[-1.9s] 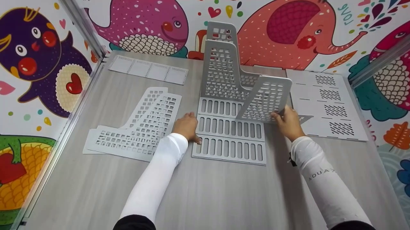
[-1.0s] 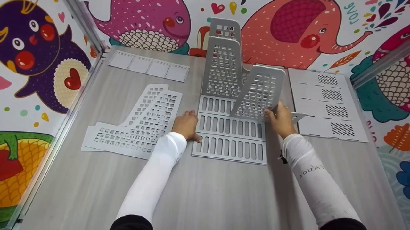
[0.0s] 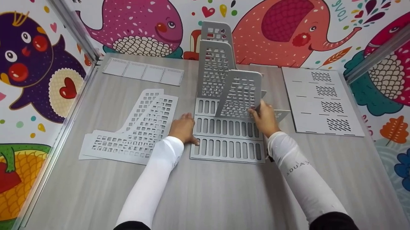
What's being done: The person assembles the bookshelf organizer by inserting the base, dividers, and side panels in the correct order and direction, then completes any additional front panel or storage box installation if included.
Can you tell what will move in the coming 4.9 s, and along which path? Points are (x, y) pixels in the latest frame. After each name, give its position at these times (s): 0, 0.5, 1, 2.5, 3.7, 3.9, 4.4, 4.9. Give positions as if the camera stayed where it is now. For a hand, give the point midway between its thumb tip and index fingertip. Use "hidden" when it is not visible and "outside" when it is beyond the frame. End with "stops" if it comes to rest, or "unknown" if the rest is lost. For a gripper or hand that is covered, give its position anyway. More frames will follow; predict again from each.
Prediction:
gray perforated L-shaped divider: (242, 100) (234, 100) (226, 99) (221, 98) stops
right hand: (250, 109) (243, 109) (237, 107) (262, 123) (260, 128) (260, 129) (261, 129) (234, 141)

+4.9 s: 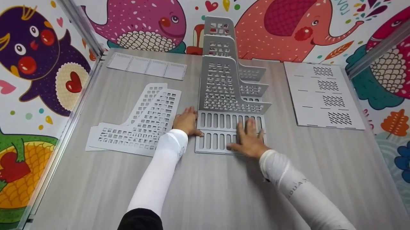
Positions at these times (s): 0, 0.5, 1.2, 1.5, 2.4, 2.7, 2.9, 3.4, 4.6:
gray perforated L-shaped divider: (150, 126) (150, 126) (150, 126) (142, 126) (123, 120) (119, 101) (125, 80) (104, 100) (159, 112)
right hand: (237, 134) (228, 138) unknown

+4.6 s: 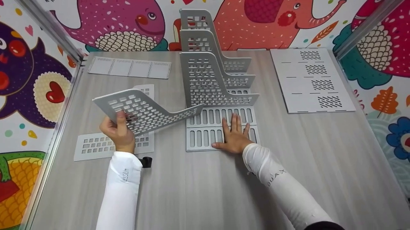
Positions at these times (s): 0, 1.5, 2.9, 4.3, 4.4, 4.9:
gray perforated L-shaped divider: (142, 116) (191, 120) (239, 113) (271, 109) (275, 109) (280, 110)
left hand: (124, 114) (177, 119) (197, 137) unknown

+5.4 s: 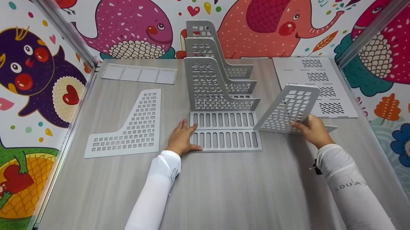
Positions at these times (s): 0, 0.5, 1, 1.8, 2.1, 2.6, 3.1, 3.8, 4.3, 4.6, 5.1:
gray perforated L-shaped divider: (287, 114) (290, 115) (290, 116) (290, 116) (291, 116) (266, 114) (265, 114) (263, 111) (261, 115) (260, 114) (258, 114)
right hand: (292, 122) (294, 122) (294, 124) (293, 123) (293, 123) (270, 120) (282, 119) (274, 124) (270, 124) stops

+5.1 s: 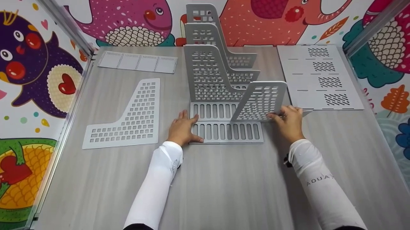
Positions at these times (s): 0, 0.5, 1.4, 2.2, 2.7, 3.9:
gray perforated L-shaped divider: (260, 105) (247, 104) (235, 103) (233, 104) (214, 104) (211, 98)
right hand: (270, 116) (260, 117) (248, 117) (245, 118) (230, 117) (230, 115)

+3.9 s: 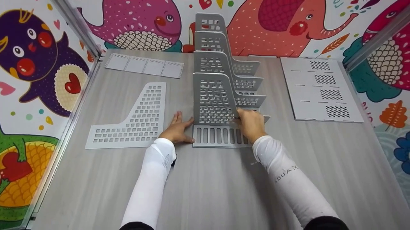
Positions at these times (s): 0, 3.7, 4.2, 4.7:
gray perforated L-shaped divider: (217, 104) (222, 97) stops
gray perforated L-shaped divider: (142, 123) (142, 123) (140, 124) (121, 126)
left hand: (194, 133) (181, 124) (152, 131) (131, 131)
right hand: (235, 122) (217, 169) stops

